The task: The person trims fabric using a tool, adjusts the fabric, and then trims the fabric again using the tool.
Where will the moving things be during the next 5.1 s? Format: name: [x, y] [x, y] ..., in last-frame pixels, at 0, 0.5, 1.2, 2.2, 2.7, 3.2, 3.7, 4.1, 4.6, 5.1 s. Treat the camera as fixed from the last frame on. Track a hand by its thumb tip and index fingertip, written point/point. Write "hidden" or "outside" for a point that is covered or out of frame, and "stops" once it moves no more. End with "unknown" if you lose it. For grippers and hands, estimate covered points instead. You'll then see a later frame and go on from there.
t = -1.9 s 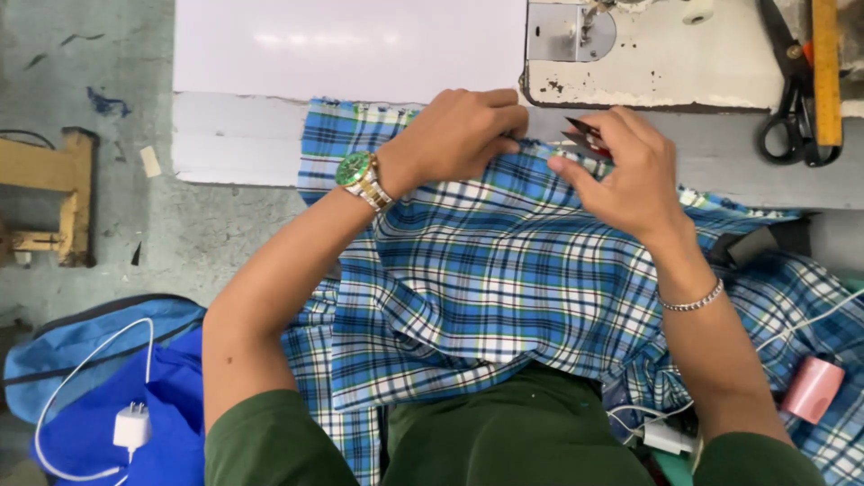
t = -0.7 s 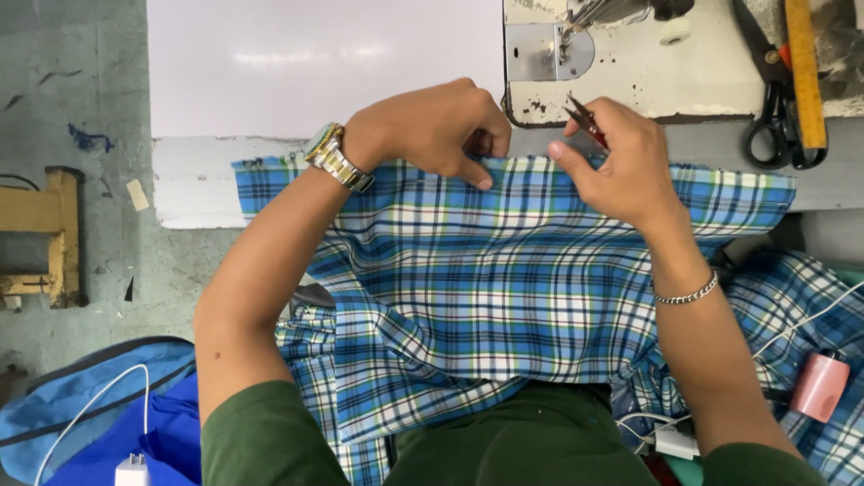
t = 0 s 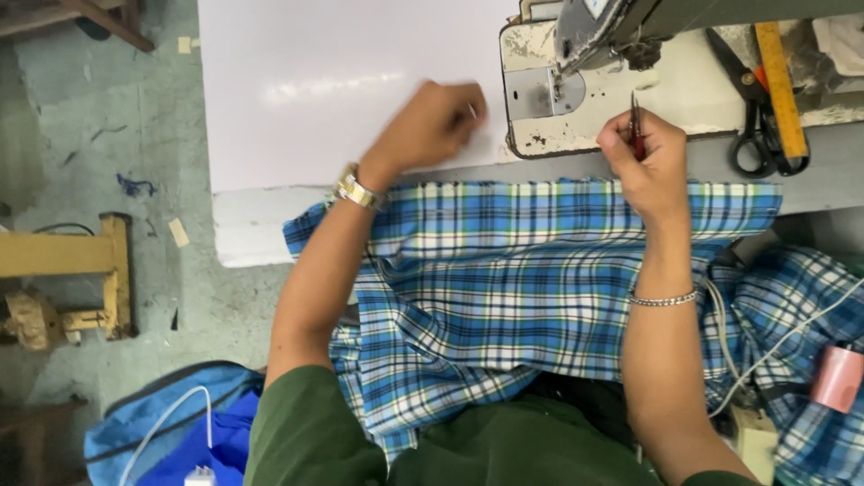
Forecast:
blue plaid fabric piece: [513, 286] [545, 273] [554, 248] [539, 241] stops
red thread snips: [636, 131] [630, 122] [668, 123] [603, 124] [598, 126] stops
left hand: [479, 123]/[482, 118] [495, 188]/[496, 175] [565, 141]/[559, 136] [570, 141]/[566, 143] [565, 131]/[574, 133] [561, 139]/[569, 142] [559, 141]/[570, 139] [558, 141]/[563, 140] [557, 147]/[570, 130] [555, 146]/[568, 128]
right hand: [601, 129]/[602, 141] [594, 130]/[600, 135] [629, 127]/[649, 122] [580, 139]/[597, 114] [571, 142]/[593, 117] [572, 142]/[591, 118] [573, 138]/[596, 130] [574, 143]/[595, 125] [571, 141]/[594, 123] [581, 132]/[600, 125]

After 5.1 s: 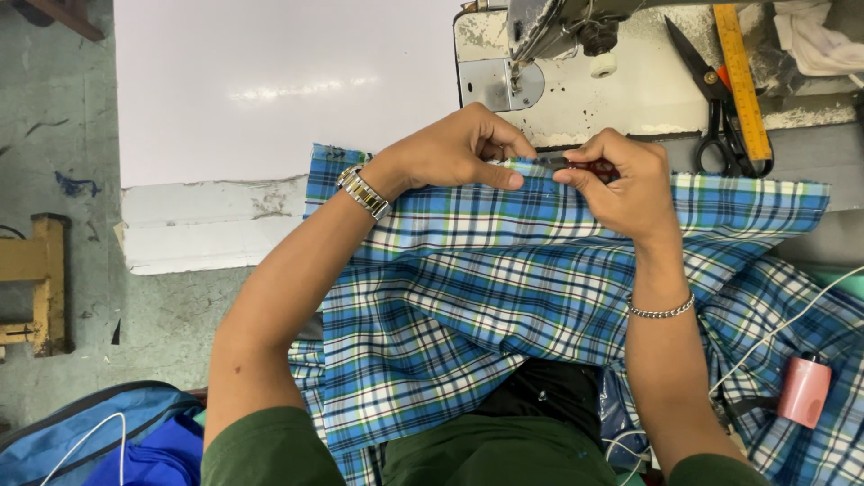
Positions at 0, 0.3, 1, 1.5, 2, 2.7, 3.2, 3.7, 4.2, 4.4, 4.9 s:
left hand: [528, 188]/[541, 168] [529, 189]/[542, 172] [531, 185]/[536, 171] [532, 190]/[539, 173] [535, 193]/[538, 177] [535, 193]/[533, 179] [528, 191]/[528, 179] stops
right hand: [554, 171]/[573, 164] [543, 180]/[567, 162] [549, 175]/[574, 167] [544, 174]/[571, 170] stops

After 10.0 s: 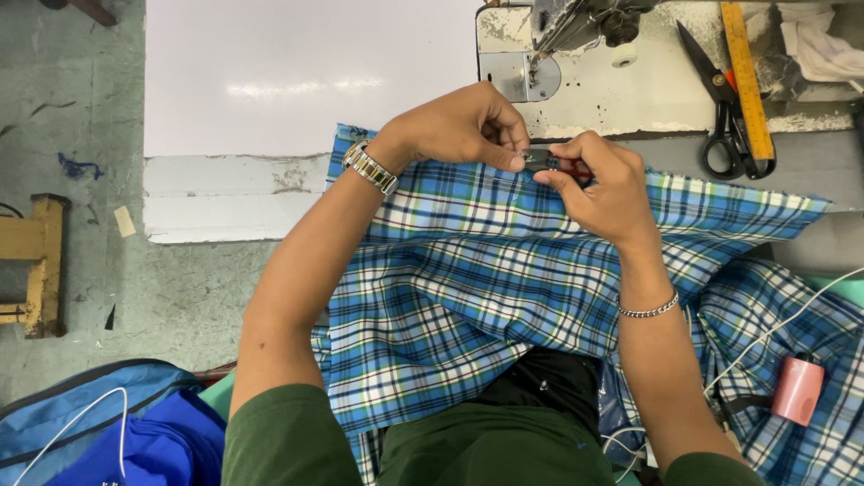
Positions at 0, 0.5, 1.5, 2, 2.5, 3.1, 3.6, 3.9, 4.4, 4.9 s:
red thread snips: [556, 162] [556, 160] [554, 162] [553, 164] [550, 163] [550, 166] [550, 165] [554, 159] [541, 163] [537, 180]
left hand: [528, 170]/[522, 169] [529, 170]/[524, 165] [521, 174]/[516, 171] [523, 180]/[513, 176] [518, 177]/[503, 174] [520, 178]/[501, 177] [525, 180]/[521, 168] [523, 172]/[518, 163] [514, 152]/[501, 168] [513, 165]/[507, 166]
right hand: [535, 174]/[561, 162] [537, 170]/[562, 161] [537, 170]/[562, 165] [534, 178]/[561, 165] [531, 178]/[556, 164] [534, 176]/[562, 170] [534, 171]/[552, 164] [538, 169]/[560, 158] [501, 170]/[520, 151] [511, 161]/[522, 172]

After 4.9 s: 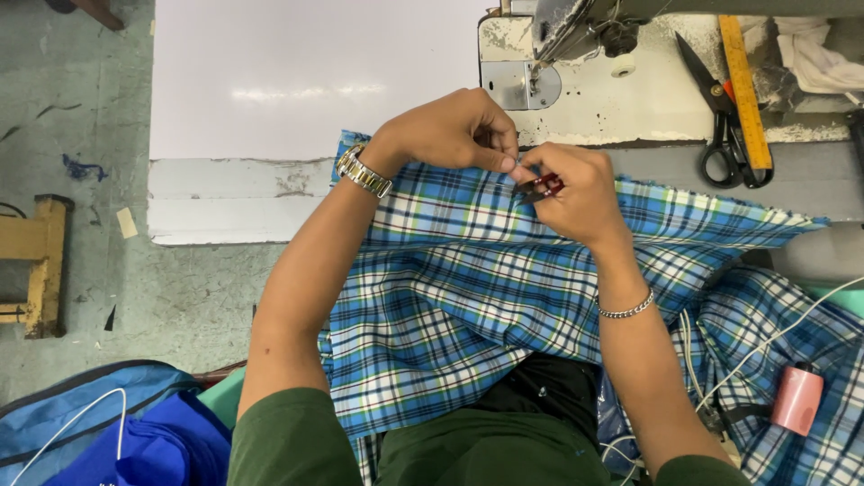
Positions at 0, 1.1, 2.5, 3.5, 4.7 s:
red thread snips: [540, 186] [542, 161] [542, 163] [537, 164] [528, 163]
left hand: [517, 171]/[511, 172] [517, 166]/[520, 170] [510, 178]/[503, 176] [511, 180]/[504, 173] [503, 185]/[487, 176]
right hand: [515, 167]/[526, 178] [518, 169]/[539, 163] [521, 171]/[542, 162] [511, 171]/[533, 161] [514, 166]/[534, 165]

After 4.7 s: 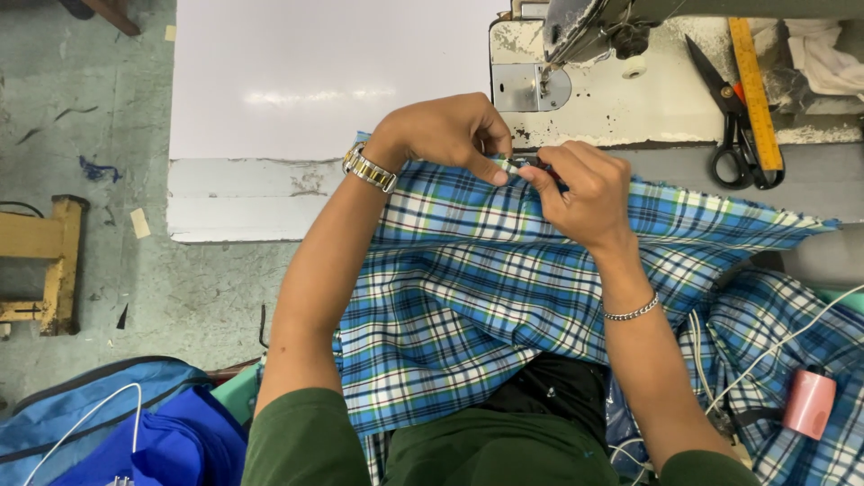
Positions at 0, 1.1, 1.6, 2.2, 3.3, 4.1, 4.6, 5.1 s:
red thread snips: [535, 165] [534, 164] [581, 144] [578, 150] [547, 164] [546, 154] stops
left hand: [510, 186]/[493, 178] [511, 186]/[504, 179] [532, 171]/[521, 167] [510, 168]/[495, 167] [520, 161]/[525, 160] [519, 156]/[526, 157] [515, 149]/[534, 147] [517, 153]/[533, 152]
right hand: [520, 168]/[540, 167] [520, 166]/[539, 168] [525, 164]/[558, 131] [539, 155]/[561, 143] [525, 156]/[531, 165] [508, 169]/[533, 140] [523, 151]/[552, 153] [516, 158]/[543, 156]

